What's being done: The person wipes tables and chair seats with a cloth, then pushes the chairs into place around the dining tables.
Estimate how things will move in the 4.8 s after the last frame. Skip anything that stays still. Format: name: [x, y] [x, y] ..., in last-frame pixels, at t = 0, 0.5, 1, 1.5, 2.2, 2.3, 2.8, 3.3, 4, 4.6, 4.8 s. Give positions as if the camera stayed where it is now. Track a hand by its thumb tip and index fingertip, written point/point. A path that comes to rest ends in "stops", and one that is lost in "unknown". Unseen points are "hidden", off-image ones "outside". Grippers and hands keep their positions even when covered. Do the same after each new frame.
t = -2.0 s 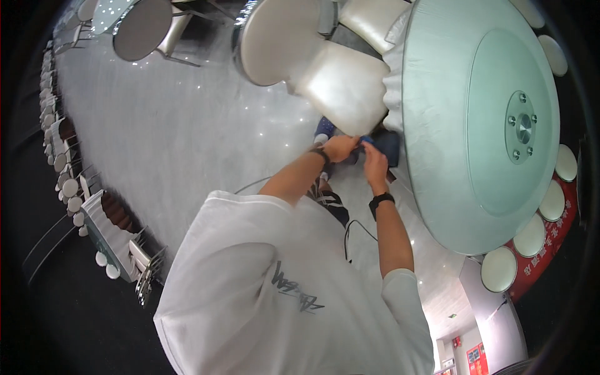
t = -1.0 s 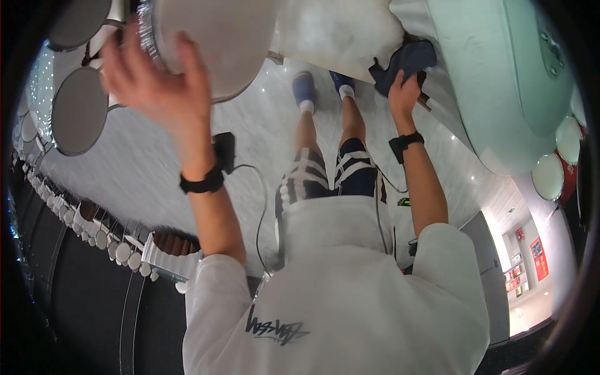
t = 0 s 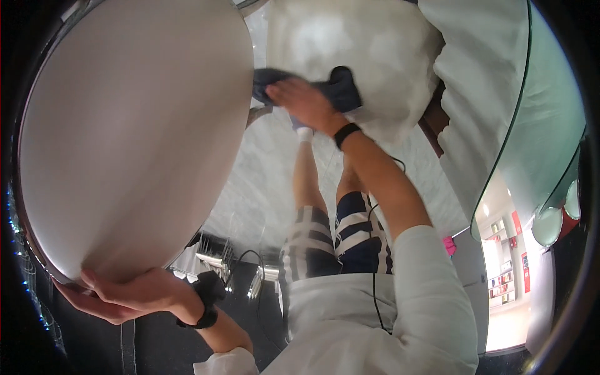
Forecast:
dark blue cleaning cloth: [311, 90] [418, 55] [306, 86] [422, 81] [419, 87] [403, 107] [411, 69] [301, 41] [354, 104] [269, 89] outside
left hand: [103, 265]/[67, 260] [103, 262]/[70, 264] [76, 264]/[74, 246] [65, 263]/[64, 238] [71, 275]/[66, 246] [73, 276]/[68, 246] [82, 284]/[70, 253] [78, 280]/[49, 256] [75, 274]/[48, 257] [86, 268]/[56, 249] [86, 266]/[54, 247]
right hand: [289, 98]/[271, 86] [403, 38]/[425, 31] [293, 101]/[271, 84] [404, 102]/[419, 84] [402, 97]/[413, 88] [386, 117]/[398, 107] [395, 41]/[413, 26] [271, 55]/[264, 39] [337, 126]/[321, 119] [291, 87]/[287, 80] [201, 27]/outside

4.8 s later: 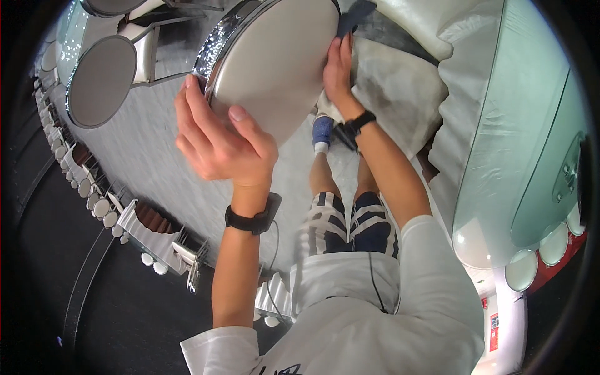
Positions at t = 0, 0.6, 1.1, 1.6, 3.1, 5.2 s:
dark blue cleaning cloth: [352, 19] [294, 65] [294, 18] [332, 75] [333, 102] [283, 38]
left hand: [235, 104]/[194, 75] [282, 112]/[229, 58] [266, 97]/[220, 50] [277, 102]/[222, 58] [357, 110]/[310, 53] [94, 136]/[95, 136]
right hand: [337, 39]/[342, 23] [279, 139]/[268, 123] [274, 74]/[271, 54] [361, 52]/[354, 47] [358, 101]/[344, 96] [97, 93]/[91, 89]

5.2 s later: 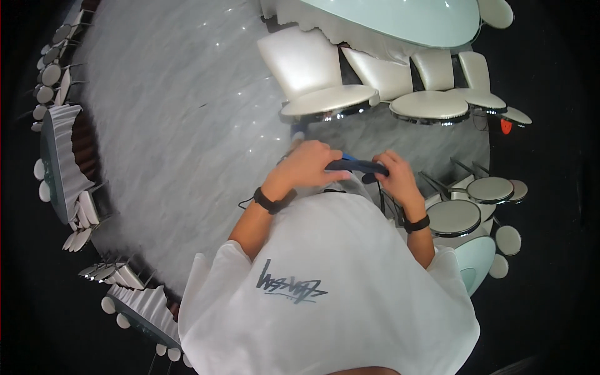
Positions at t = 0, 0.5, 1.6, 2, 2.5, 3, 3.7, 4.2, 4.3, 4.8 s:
dark blue cleaning cloth: [354, 166] [332, 123] [325, 108] [333, 86] [333, 86] [333, 86] [333, 86] [347, 90] [344, 94] [333, 111]
left hand: [337, 174]/[329, 166] [313, 119]/[313, 110] [335, 103]/[342, 89] [342, 105]/[341, 102] [331, 108]/[326, 105] [312, 137]/[334, 112] [277, 136]/[263, 137] [275, 138]/[277, 130] [283, 138]/[280, 132] [271, 153]/[261, 143]
right hand: [378, 173]/[378, 162] [358, 116]/[357, 94] [363, 88]/[366, 82] [372, 71]/[377, 69] [380, 91]/[382, 94] [359, 110]/[358, 112] [342, 111]/[339, 110] [339, 101]/[338, 100] [331, 108]/[335, 105] [341, 123]/[346, 118]

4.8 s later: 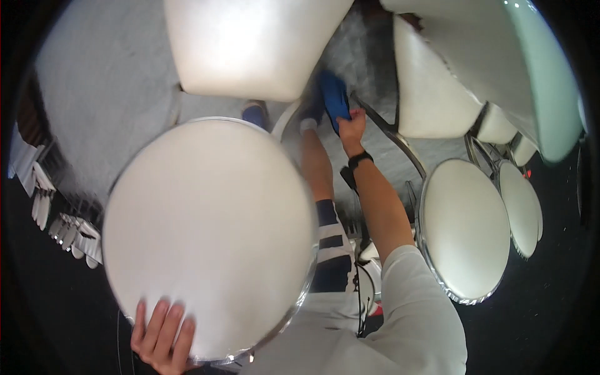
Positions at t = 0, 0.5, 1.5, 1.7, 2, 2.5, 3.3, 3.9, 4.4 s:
dark blue cleaning cloth: [335, 97] [375, 212] [436, 271] [445, 302] [467, 322] [384, 261] [297, 294] [287, 234] [272, 170]
left hand: [206, 352]/[184, 320] [293, 286]/[312, 268] [307, 285]/[330, 257] [391, 343]/[439, 330] [464, 335]/[487, 331] [318, 311]/[322, 328] [280, 276]/[279, 256] [283, 230]/[284, 189] [269, 173]/[273, 145]
right hand: [340, 115]/[350, 110] [376, 195]/[380, 187] [471, 279]/[471, 271] [485, 316]/[483, 311] [474, 362]/[483, 359] [451, 253]/[466, 244] [329, 287]/[326, 262] [297, 234]/[294, 188] [277, 172]/[287, 139]

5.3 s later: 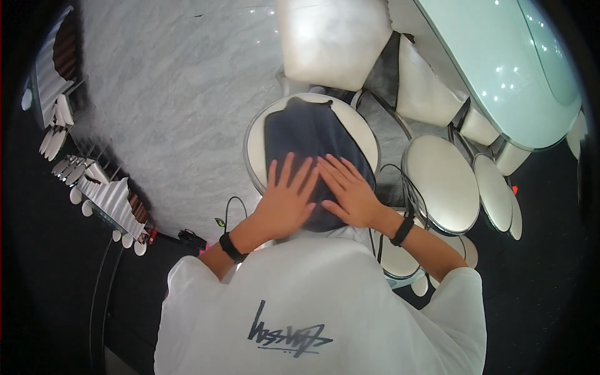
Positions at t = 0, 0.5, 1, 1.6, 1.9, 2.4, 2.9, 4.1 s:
dark blue cleaning cloth: [314, 159] [342, 120] [323, 109] [310, 164] [322, 168] [323, 168] [330, 163] [325, 28]
left hand: [311, 201]/[314, 166] [348, 140]/[351, 120] [292, 125]/[310, 116] [291, 182]/[295, 155] [303, 203]/[308, 176] [305, 201]/[305, 177] [309, 191]/[311, 165] [304, 42]/[307, 33]
right hand: [323, 202]/[320, 165] [358, 135]/[357, 118] [318, 121]/[321, 104] [311, 194]/[304, 163] [333, 209]/[320, 184] [346, 193]/[330, 178] [351, 189]/[340, 171] [333, 58]/[333, 41]

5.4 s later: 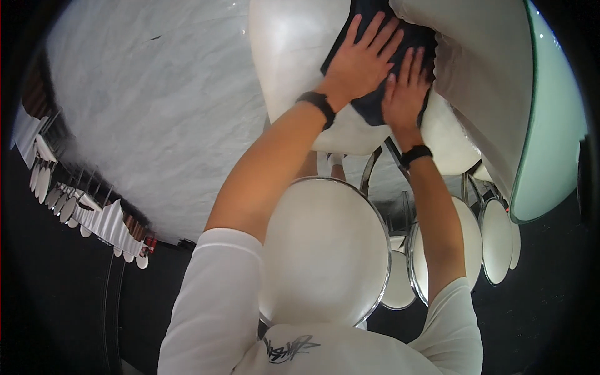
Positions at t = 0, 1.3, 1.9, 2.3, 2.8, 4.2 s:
dark blue cleaning cloth: [382, 62] [383, 97] [380, 125] [329, 94] [306, 108] [351, 154]
left hand: [389, 64]/[400, 36] [366, 127]/[384, 100] [361, 143]/[386, 129] [307, 115]/[321, 86] [291, 146]/[281, 120] [271, 274]/[264, 256]
right hand: [390, 73]/[407, 49] [404, 128]/[386, 108] [358, 150]/[374, 135] [331, 116]/[326, 94] [306, 141]/[287, 127] [363, 168]/[360, 156]

